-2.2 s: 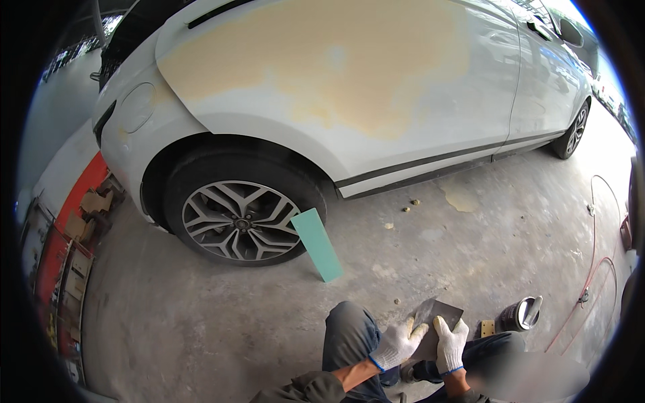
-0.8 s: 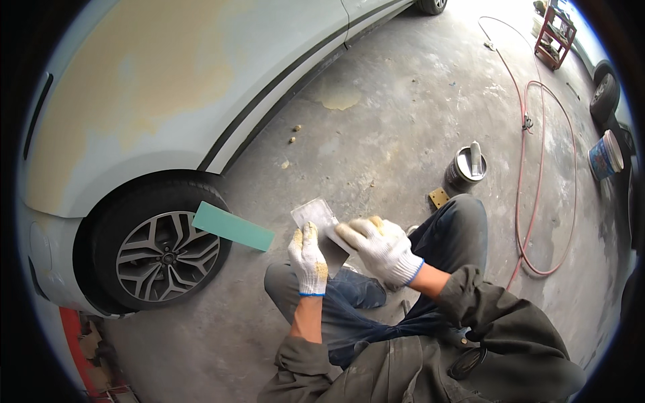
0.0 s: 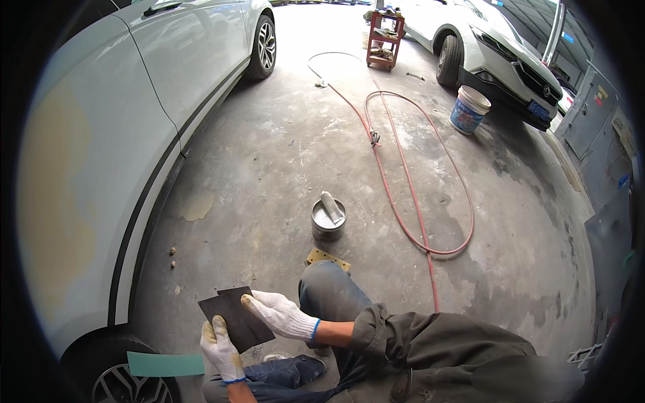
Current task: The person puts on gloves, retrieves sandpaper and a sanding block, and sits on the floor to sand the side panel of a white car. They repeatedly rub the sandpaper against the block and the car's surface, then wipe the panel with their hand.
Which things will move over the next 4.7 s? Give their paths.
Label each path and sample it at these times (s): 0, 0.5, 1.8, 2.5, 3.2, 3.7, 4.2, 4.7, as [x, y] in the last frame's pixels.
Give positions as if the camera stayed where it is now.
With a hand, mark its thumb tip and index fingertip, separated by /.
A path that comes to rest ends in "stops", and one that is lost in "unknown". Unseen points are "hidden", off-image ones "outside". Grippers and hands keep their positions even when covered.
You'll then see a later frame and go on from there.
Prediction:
grey metal putty scraper: [218, 313] [209, 317] [224, 334] [260, 357] [241, 341] [237, 332] [277, 265] [335, 222]
dark metal putty scraper: [243, 318] [262, 282] [293, 369] [263, 358] [263, 305] [240, 328] [277, 265] [335, 222]
left hand: [217, 317]/[225, 323] [204, 317]/[213, 327] [198, 334]/[211, 332] [244, 344]/[249, 342] [201, 326]/[215, 328] [209, 313]/[220, 326] [232, 321]/[237, 320] [202, 361]/[215, 361]
right hand: [244, 302]/[239, 301] [263, 267]/[258, 269] [265, 347]/[272, 352] [243, 341]/[245, 344] [262, 296]/[263, 298] [243, 340]/[242, 322] [283, 256]/[291, 261] [335, 225]/[333, 227]

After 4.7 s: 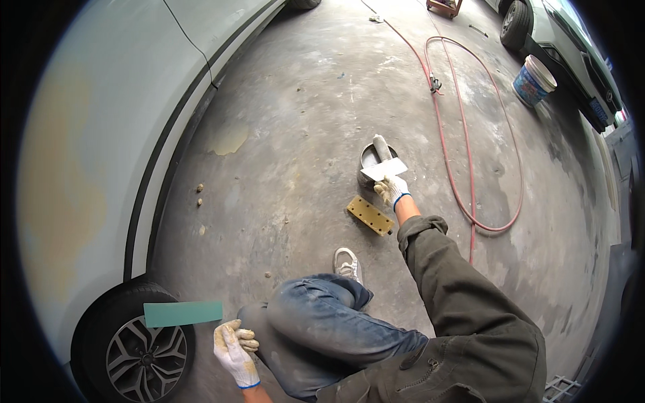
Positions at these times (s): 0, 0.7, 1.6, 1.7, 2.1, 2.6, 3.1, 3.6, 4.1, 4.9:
left hand: [221, 328]/[235, 326] [228, 264]/[242, 258] [176, 264]/[190, 256] [225, 250]/[240, 243] [343, 229]/[328, 214] [295, 311]/[283, 293] [296, 303]/[283, 288] unknown
right hand: [384, 173]/[382, 176] [295, 205]/[260, 222] [276, 289]/[270, 255] [270, 272]/[269, 244] [341, 196]/[328, 199] [413, 119]/[417, 120] [423, 144]/[440, 144] [358, 219]/[361, 218] [292, 399]/[291, 399] outside

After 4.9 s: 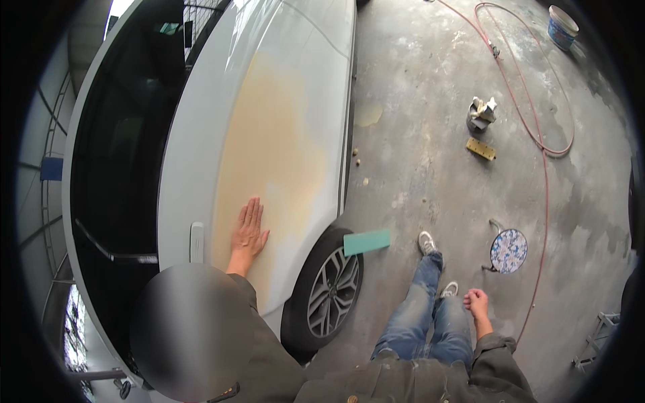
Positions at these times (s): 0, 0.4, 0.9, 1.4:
left hand: [267, 230]/[260, 203] [254, 308]/[242, 286] [262, 291]/[250, 268] [254, 320]/[244, 298]
right hand: [470, 291]/[468, 292] [487, 316]/[486, 316] [468, 325]/[466, 325] [451, 348]/[449, 347]

